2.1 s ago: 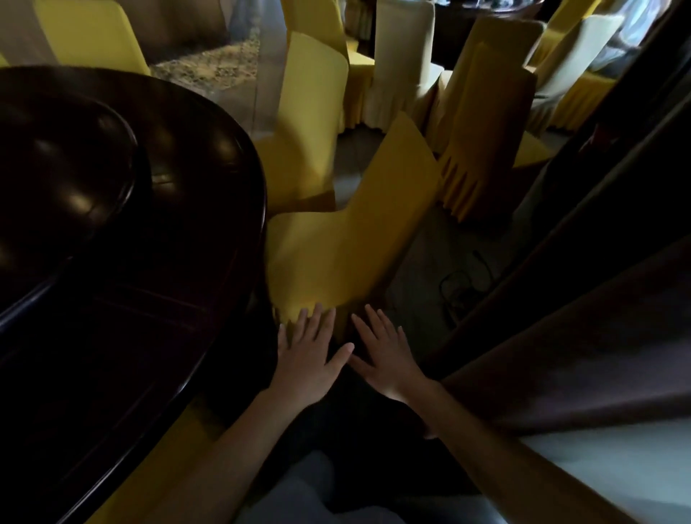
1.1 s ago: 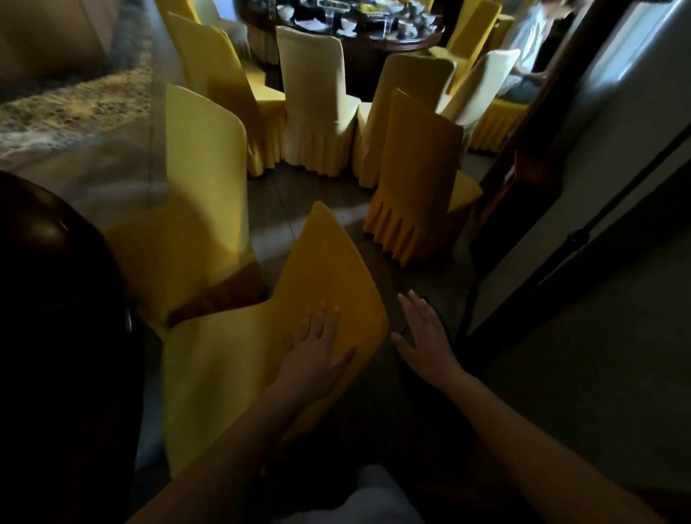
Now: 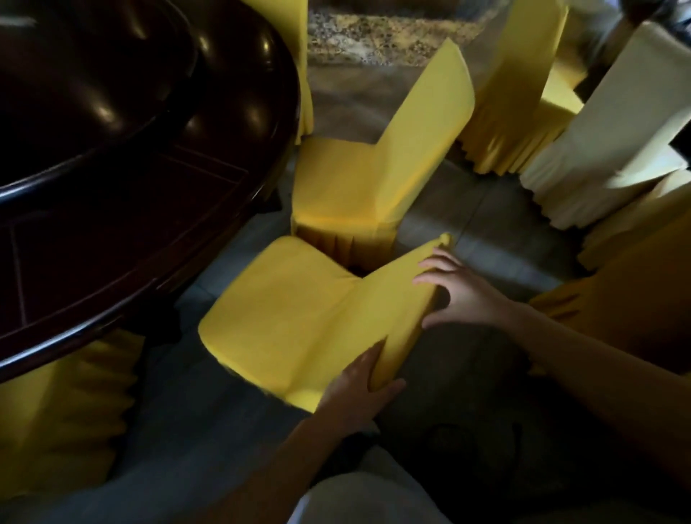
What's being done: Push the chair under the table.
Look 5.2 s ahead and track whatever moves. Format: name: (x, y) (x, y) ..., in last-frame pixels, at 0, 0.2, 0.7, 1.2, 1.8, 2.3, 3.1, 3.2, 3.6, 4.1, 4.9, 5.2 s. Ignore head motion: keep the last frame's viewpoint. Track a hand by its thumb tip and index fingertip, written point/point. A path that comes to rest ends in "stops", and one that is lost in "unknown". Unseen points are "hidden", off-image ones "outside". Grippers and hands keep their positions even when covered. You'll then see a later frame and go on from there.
yellow covered chair: (322, 324) (323, 322) (309, 326) (247, 329) (217, 326) (222, 322) (268, 287) stops
left hand: (402, 379)/(383, 338) (400, 381)/(378, 341) (370, 382)/(350, 351) (262, 374)/(245, 349) (165, 373)/(153, 356) (179, 358)/(164, 348) (288, 228)/(263, 202) (316, 202)/(289, 173) (416, 154)/(395, 126) (477, 113)/(463, 90) (494, 51)/(484, 32) (475, 40)/(457, 24)
right hand: (419, 322)/(412, 279) (420, 322)/(415, 282) (413, 317)/(398, 286) (308, 304)/(306, 276) (227, 310)/(241, 284) (240, 298)/(252, 278) (307, 219)/(295, 195) (332, 196)/(319, 170) (425, 161)/(423, 136) (485, 133)/(492, 108) (496, 73)/(504, 53) (476, 51)/(475, 34)

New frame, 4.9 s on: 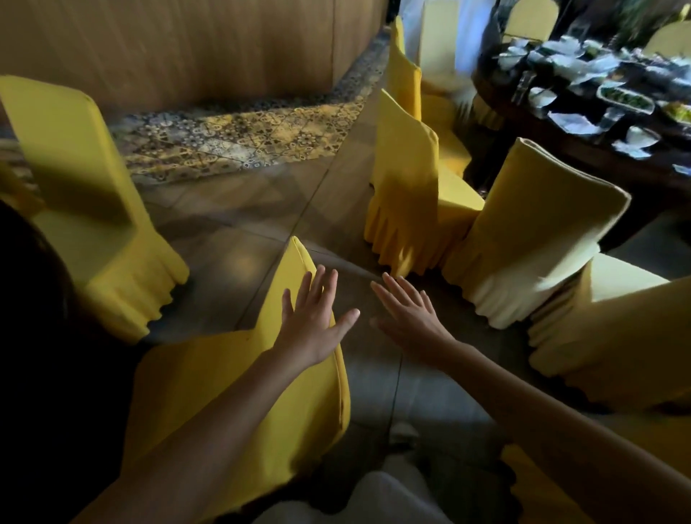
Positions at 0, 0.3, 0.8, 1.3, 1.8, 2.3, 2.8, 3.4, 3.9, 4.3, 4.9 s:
yellow covered chair: (254, 394) (254, 394) (254, 394) (260, 387) (249, 379) (238, 394) (229, 398) (190, 389) (164, 370) (161, 355) (161, 355)
left hand: (356, 310)/(334, 268) (326, 267)/(295, 240) (316, 290)/(265, 298) (337, 337)/(306, 355) (320, 341)/(289, 351) (294, 398)/(261, 417) (278, 428)/(241, 450) (226, 397)/(204, 427) (182, 362)/(166, 398) (157, 362)/(108, 378) (143, 274)/(93, 268)
right hand: (371, 322)/(376, 280) (335, 273)/(328, 241) (307, 281)/(277, 269) (292, 303)/(299, 298) (311, 299)/(285, 298) (298, 334)/(275, 333) (284, 351)/(270, 349) (233, 333)/(215, 325) (184, 305)/(186, 308) (147, 308)/(109, 301) (163, 257)/(139, 235)

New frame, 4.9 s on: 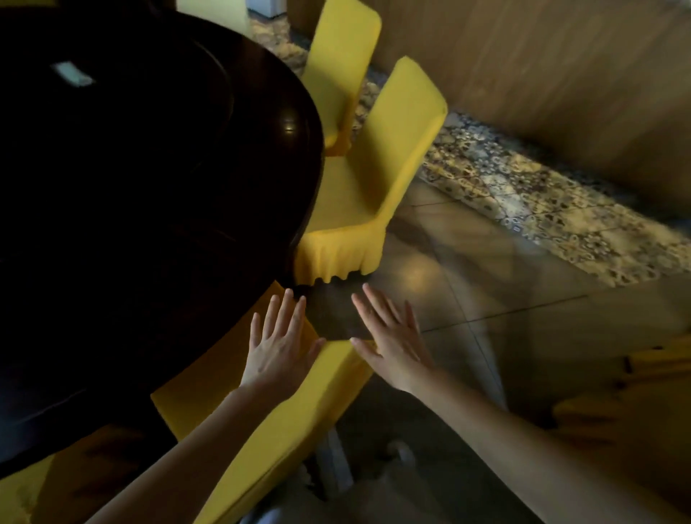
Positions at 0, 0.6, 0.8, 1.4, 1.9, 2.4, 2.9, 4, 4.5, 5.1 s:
yellow covered chair: (362, 189) (362, 189) (362, 189) (362, 189) (362, 189) (362, 189) (354, 178) (349, 201) (340, 201) (338, 201)
left hand: (320, 339)/(297, 295) (441, 253)/(427, 215) (474, 234)/(463, 199) (510, 194)/(506, 165) (490, 110)/(482, 88) (463, 97)/(449, 78) (437, 106)/(415, 98) (422, 134)/(403, 131) (411, 116)/(384, 140) (411, 118)/(390, 141)
right hand: (350, 337)/(354, 293) (460, 254)/(464, 221) (496, 237)/(500, 207) (527, 199)/(531, 173) (503, 121)/(504, 103) (477, 98)/(474, 82) (443, 83)/(427, 69) (415, 108)/(395, 105) (405, 101)/(380, 108) (404, 102)/(386, 100)

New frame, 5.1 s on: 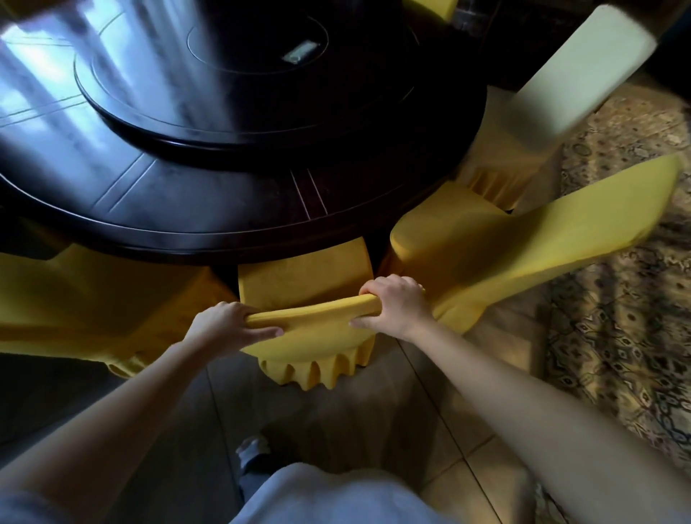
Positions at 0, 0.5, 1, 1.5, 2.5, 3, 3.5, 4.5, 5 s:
yellow covered chair: (313, 311) (417, 260) stops
yellow covered chair: (497, 248) (497, 248) (497, 248) (497, 248) (497, 248) (497, 248) (497, 248) (502, 239) (477, 224)
left hand: (285, 329)/(265, 315) (396, 338)/(379, 289) (573, 372)/(582, 319) outside outside outside/(688, 154) (679, 166)/(641, 142) (670, 198)/(604, 214) (623, 173)/(561, 191)
right hand: (350, 317)/(362, 291) (444, 346)/(457, 306) (595, 390)/(630, 356) outside outside outside (682, 157)/(666, 136) (667, 175)/(632, 177) (619, 154)/(596, 153)

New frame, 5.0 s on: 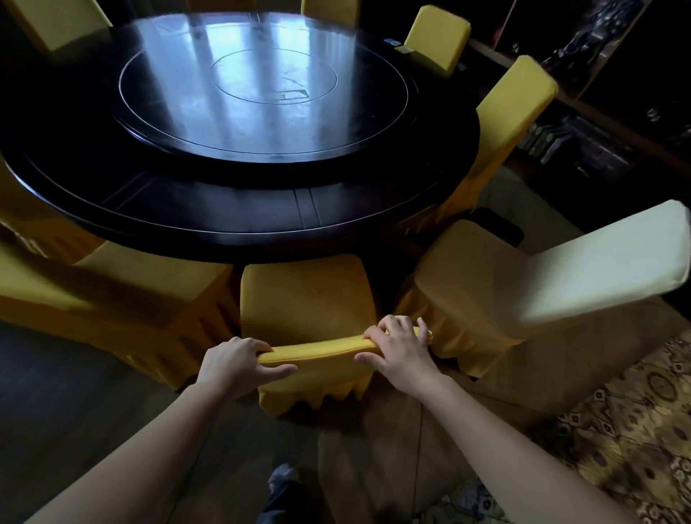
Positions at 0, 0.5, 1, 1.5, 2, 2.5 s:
yellow covered chair: (313, 337) (315, 322) (313, 328) (312, 318) (314, 319) (320, 317)
left hand: (297, 367)/(273, 341) (305, 321)/(280, 312) (300, 337)/(284, 323) (299, 311)/(286, 301) (305, 310)/(290, 297) (342, 303)/(319, 302)
right hand: (357, 350)/(366, 334) (361, 307)/(368, 299) (358, 322)/(364, 313) (359, 298)/(361, 288) (360, 300)/(362, 291) (377, 303)/(374, 285)

